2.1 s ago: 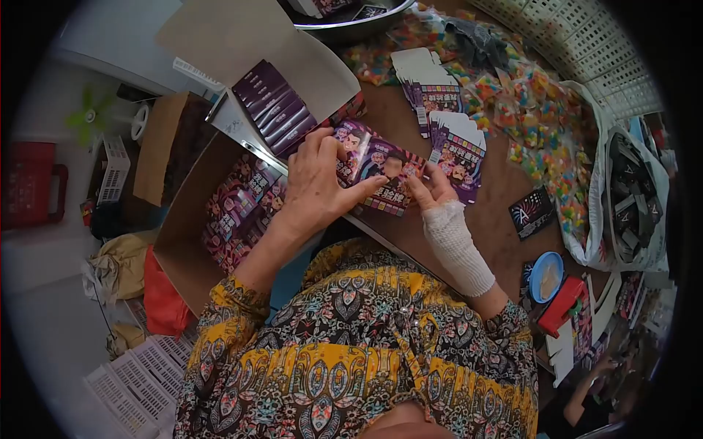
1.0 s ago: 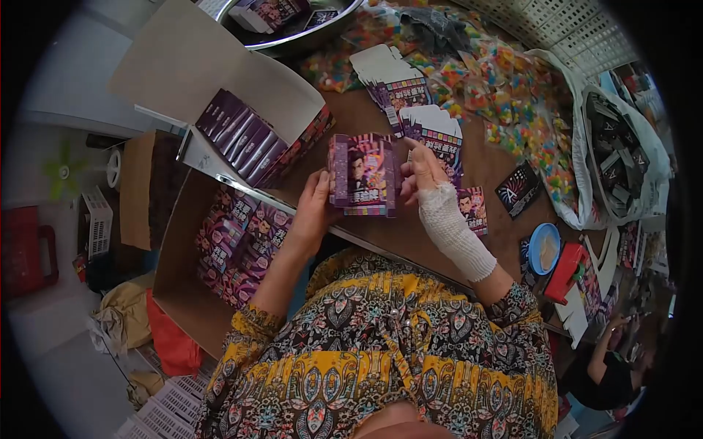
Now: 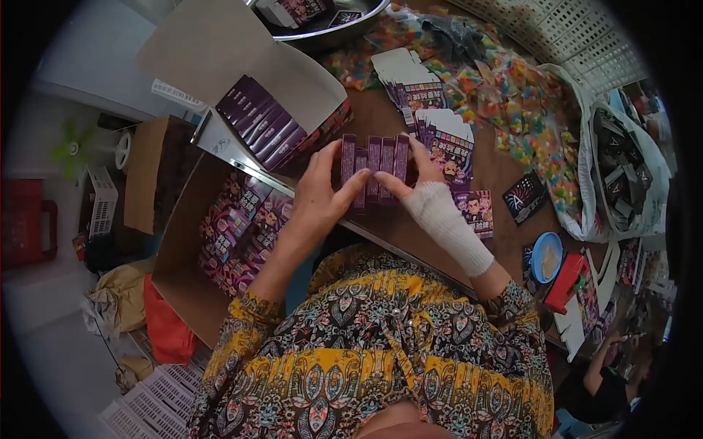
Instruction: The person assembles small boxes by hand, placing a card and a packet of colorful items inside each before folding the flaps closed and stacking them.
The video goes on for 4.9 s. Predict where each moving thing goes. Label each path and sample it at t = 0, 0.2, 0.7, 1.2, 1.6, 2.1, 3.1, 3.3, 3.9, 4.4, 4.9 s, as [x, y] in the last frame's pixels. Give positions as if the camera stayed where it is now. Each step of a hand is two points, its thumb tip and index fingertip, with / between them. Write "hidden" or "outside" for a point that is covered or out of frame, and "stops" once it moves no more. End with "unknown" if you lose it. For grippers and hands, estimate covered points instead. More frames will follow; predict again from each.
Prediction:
bunch of small purple boxes: [375, 169] [377, 169] [364, 185] [362, 180] [332, 173] [298, 87] [316, 103] [303, 106] stops
closed small purple box: [475, 214] [475, 214] [475, 214] [475, 214] [475, 214] [475, 214] [471, 210] [474, 215] [451, 225] [377, 196] [368, 186]
left hand: [364, 173]/[339, 143] [350, 173]/[338, 169] [371, 211]/[340, 151] [373, 210]/[344, 142] [337, 197]/[290, 125] [302, 99]/[256, 51] [324, 103]/[302, 74] [398, 151]/[391, 128] [451, 215]/[447, 194] [407, 178]/[412, 161] [436, 168]/[427, 145]
right hand: [381, 178]/[408, 135] [395, 196]/[413, 154] [388, 193]/[393, 170] [368, 151]/[359, 139] [355, 109]/[353, 112] [340, 77]/[341, 76] [475, 169]/[470, 165] [505, 221]/[507, 215] [476, 229]/[477, 217] [490, 203]/[489, 200] [467, 166]/[470, 168]

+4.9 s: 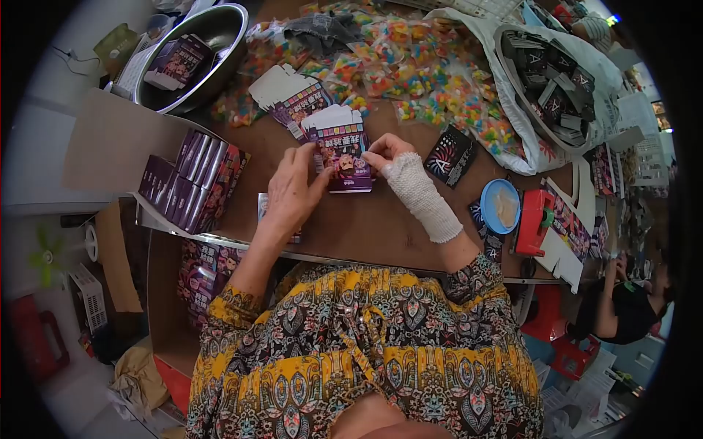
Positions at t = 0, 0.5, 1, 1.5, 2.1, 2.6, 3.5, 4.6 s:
purple box blank with white flaps: [345, 156] [374, 198] [380, 230] [364, 245] [371, 230] [365, 250] [374, 262] [403, 184]
left hand: [329, 172]/[314, 154] [357, 187]/[356, 175] [377, 201]/[378, 184] [358, 223]/[361, 212] [351, 225]/[346, 193] [342, 223]/[347, 231] [350, 233]/[349, 237] [401, 210]/[406, 202]
right hand: [365, 155]/[371, 155] [397, 167]/[399, 155] [393, 179]/[399, 163] [353, 189]/[357, 169] [383, 223]/[397, 187] [386, 233]/[387, 216] [394, 238]/[390, 232] [494, 142]/[500, 132]

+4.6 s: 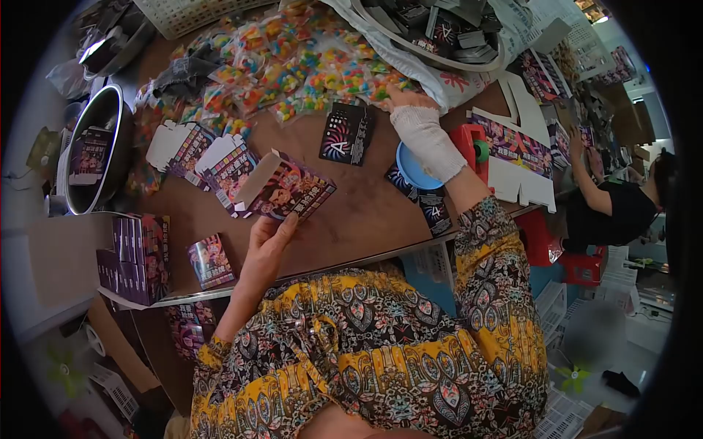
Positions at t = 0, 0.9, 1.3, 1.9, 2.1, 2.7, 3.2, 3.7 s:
purple box blank with white flaps: [290, 190] [291, 214] [310, 167] [305, 157] [303, 157] [289, 158] [292, 165] [294, 167]
black printed card: [345, 134] [340, 134] [344, 129] [347, 147] [346, 149] [336, 163] [337, 166] [339, 169]
left hand: [294, 218]/[301, 205] [305, 240]/[309, 227] [314, 187]/[331, 179] [309, 174]/[331, 166] [307, 172]/[329, 166] [294, 175]/[313, 167] [297, 181]/[316, 172] [297, 182]/[316, 172]
right hand: [387, 98]/[391, 85] [353, 151]/[350, 138] [357, 150]/[358, 131] [358, 150]/[361, 140] [359, 151]/[358, 137] [352, 164]/[357, 160] [347, 160]/[347, 148] [341, 172]/[347, 162]

